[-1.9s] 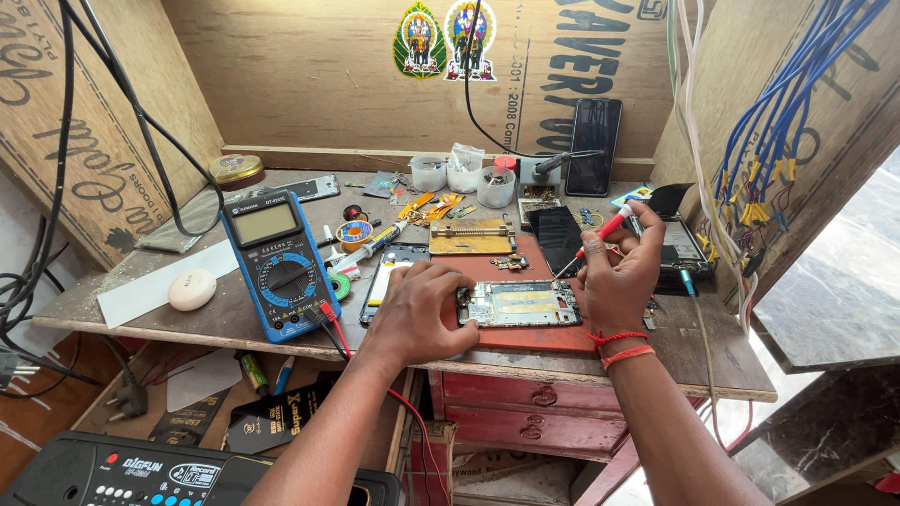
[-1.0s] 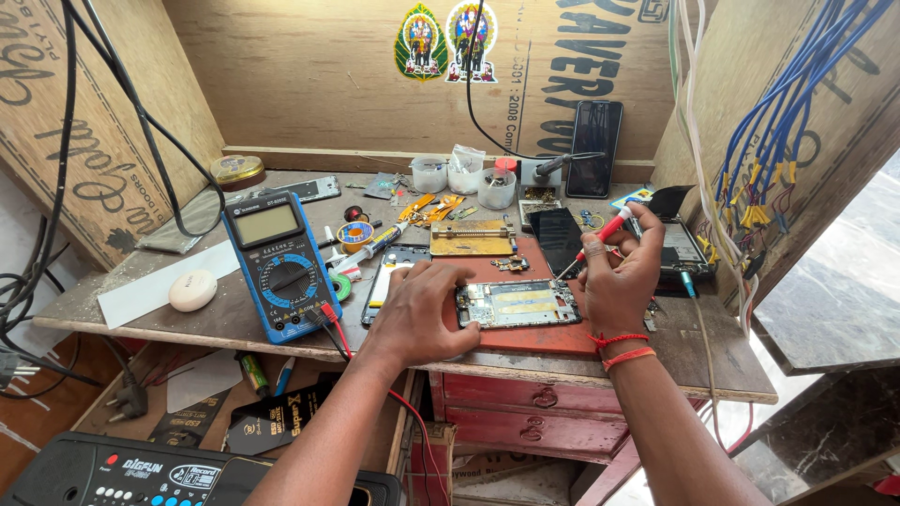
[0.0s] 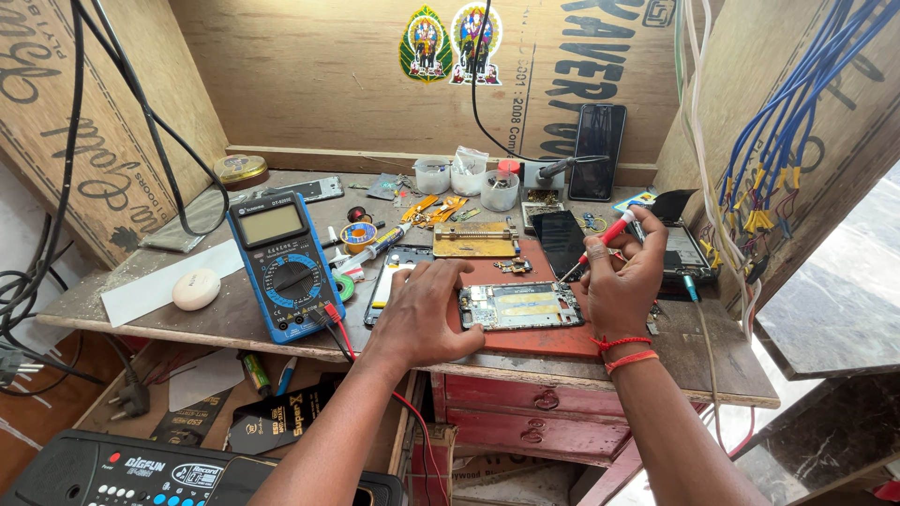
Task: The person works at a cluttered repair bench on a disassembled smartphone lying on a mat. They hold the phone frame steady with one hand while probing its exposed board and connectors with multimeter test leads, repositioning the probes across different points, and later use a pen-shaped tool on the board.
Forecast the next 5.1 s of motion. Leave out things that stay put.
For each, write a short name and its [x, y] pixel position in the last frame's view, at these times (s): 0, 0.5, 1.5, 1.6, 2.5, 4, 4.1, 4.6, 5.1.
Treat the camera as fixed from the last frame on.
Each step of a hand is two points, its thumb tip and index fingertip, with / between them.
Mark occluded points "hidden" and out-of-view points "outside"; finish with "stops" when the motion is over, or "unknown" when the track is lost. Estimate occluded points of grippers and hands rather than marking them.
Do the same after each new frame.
left hand: [476, 333]/[467, 266] [488, 334]/[464, 281] [467, 287]/[458, 287] [475, 301]/[461, 296] [478, 311]/[462, 304] [465, 297]/[463, 293] [464, 296]/[463, 292] [471, 303]/[459, 297] [476, 312]/[459, 300]
right hand: [590, 238]/[629, 209] [590, 238]/[629, 209] [588, 236]/[630, 208] [582, 238]/[624, 207] [579, 239]/[605, 210] [603, 233]/[628, 210] [605, 233]/[628, 208] [609, 234]/[634, 198] [607, 236]/[624, 206]

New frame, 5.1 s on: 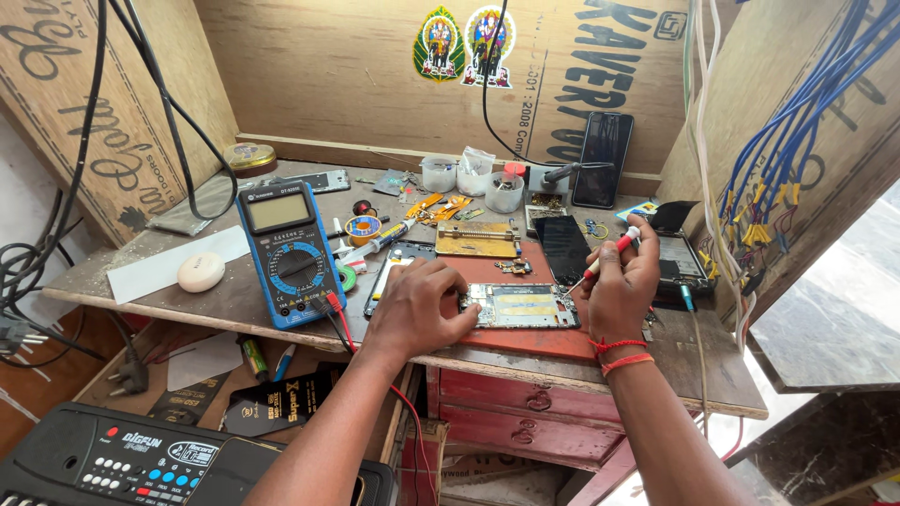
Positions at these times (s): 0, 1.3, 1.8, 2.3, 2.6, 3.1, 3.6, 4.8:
left hand: [474, 310]/[458, 297] [482, 326]/[480, 313] [479, 326]/[485, 318] [478, 324]/[485, 318] [476, 322]/[484, 314] [478, 321]/[487, 315] [476, 322]/[484, 309] [472, 327]/[481, 320]

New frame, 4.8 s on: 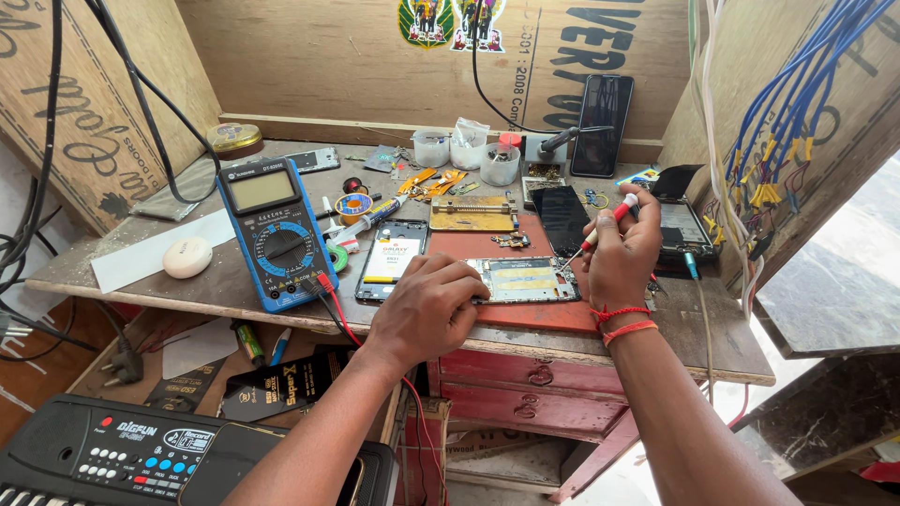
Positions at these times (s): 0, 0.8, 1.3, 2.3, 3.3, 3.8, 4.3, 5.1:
red and white precision screwdriver: [600, 229] [599, 230] [600, 229] [622, 224] [600, 221] [595, 222] stops
left hand: [471, 304]/[480, 296] [469, 301]/[474, 296] [473, 302]/[479, 297] [470, 310]/[481, 283] [477, 302]/[477, 252] [476, 302]/[477, 266] [479, 305]/[482, 273] [534, 286]/[534, 269]
right hand: [605, 210]/[621, 187] [604, 209]/[620, 186] [603, 211]/[619, 187] [626, 209]/[658, 187] [606, 209]/[624, 179] [594, 209]/[613, 180] [596, 207]/[619, 179] [589, 213]/[614, 188]

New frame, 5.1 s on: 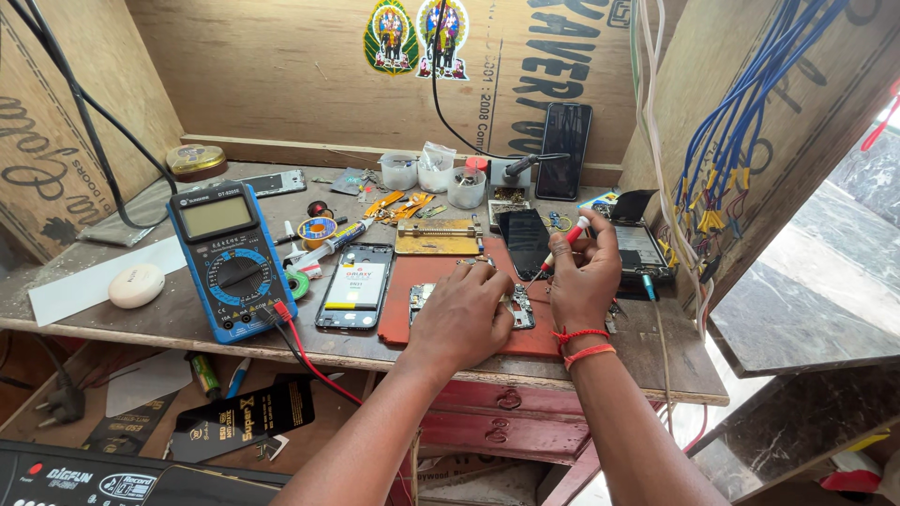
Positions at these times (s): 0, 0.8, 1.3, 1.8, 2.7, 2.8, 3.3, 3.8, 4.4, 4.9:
right hand: [554, 235]/[577, 211] [562, 240]/[582, 224] [564, 241]/[583, 226] [575, 240]/[597, 221] [568, 241]/[592, 226] [571, 239]/[594, 224] stops

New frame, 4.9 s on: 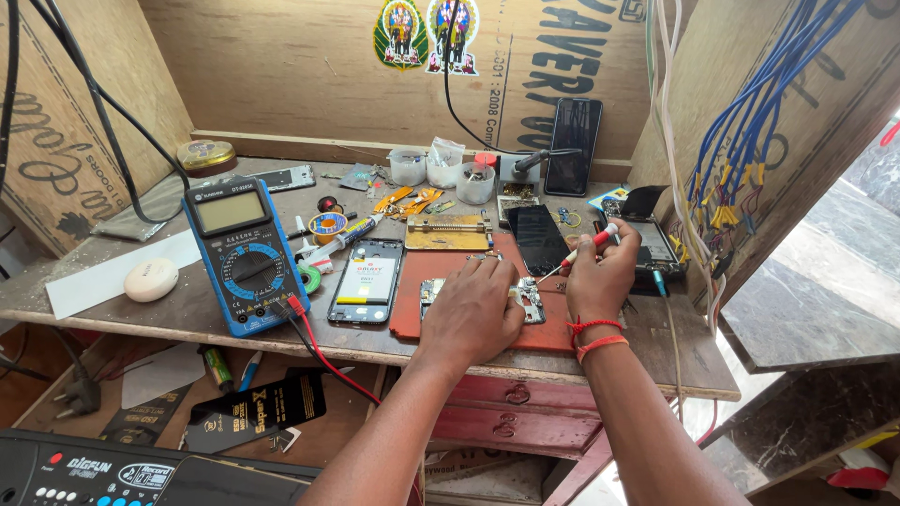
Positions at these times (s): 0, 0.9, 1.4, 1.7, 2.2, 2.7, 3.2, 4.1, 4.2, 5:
red and white precision screwdriver: [579, 252] [578, 253] [578, 253] [578, 252] [569, 252] [577, 257] [577, 255] [569, 276] [569, 278] [561, 280]
right hand: [584, 236]/[608, 221] [582, 236]/[606, 222] [583, 236]/[607, 223] [582, 236]/[605, 222] [574, 234]/[591, 219] [584, 232]/[593, 219] [594, 222]/[575, 213] [542, 275]/[558, 262] [542, 279]/[558, 263] [536, 285]/[557, 264]

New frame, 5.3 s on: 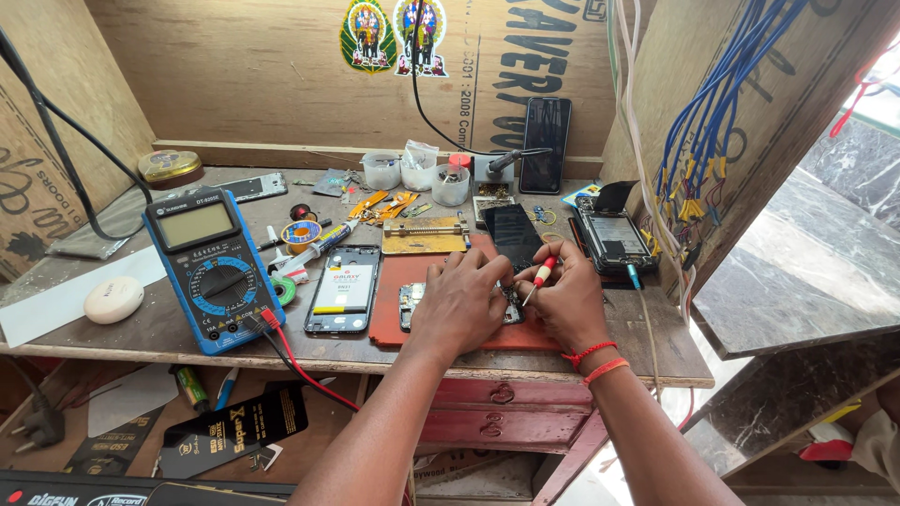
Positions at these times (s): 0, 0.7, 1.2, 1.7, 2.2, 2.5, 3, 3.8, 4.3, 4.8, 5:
red and white precision screwdriver: [540, 278] [540, 277] [543, 276] [540, 280] [539, 278] [539, 279] [538, 280] [540, 279] [557, 269] stops
small phone circuit board: [509, 292] [508, 291] [505, 287] [503, 286] [506, 285] [506, 286] [505, 286] [504, 284] [533, 270] [538, 279] [534, 282]
left hand: [498, 297]/[503, 280] [497, 296]/[499, 277] [494, 293]/[491, 262] [493, 292]/[492, 266] stops
right hand: [516, 284]/[535, 262] [517, 283]/[536, 262] [515, 285]/[541, 261] [511, 285]/[537, 259] [516, 281]/[536, 261] [513, 284]/[534, 261] [515, 284]/[535, 262] [517, 283]/[537, 261] [540, 267]/[563, 247] [554, 275]/[572, 249] [546, 276]/[566, 249]

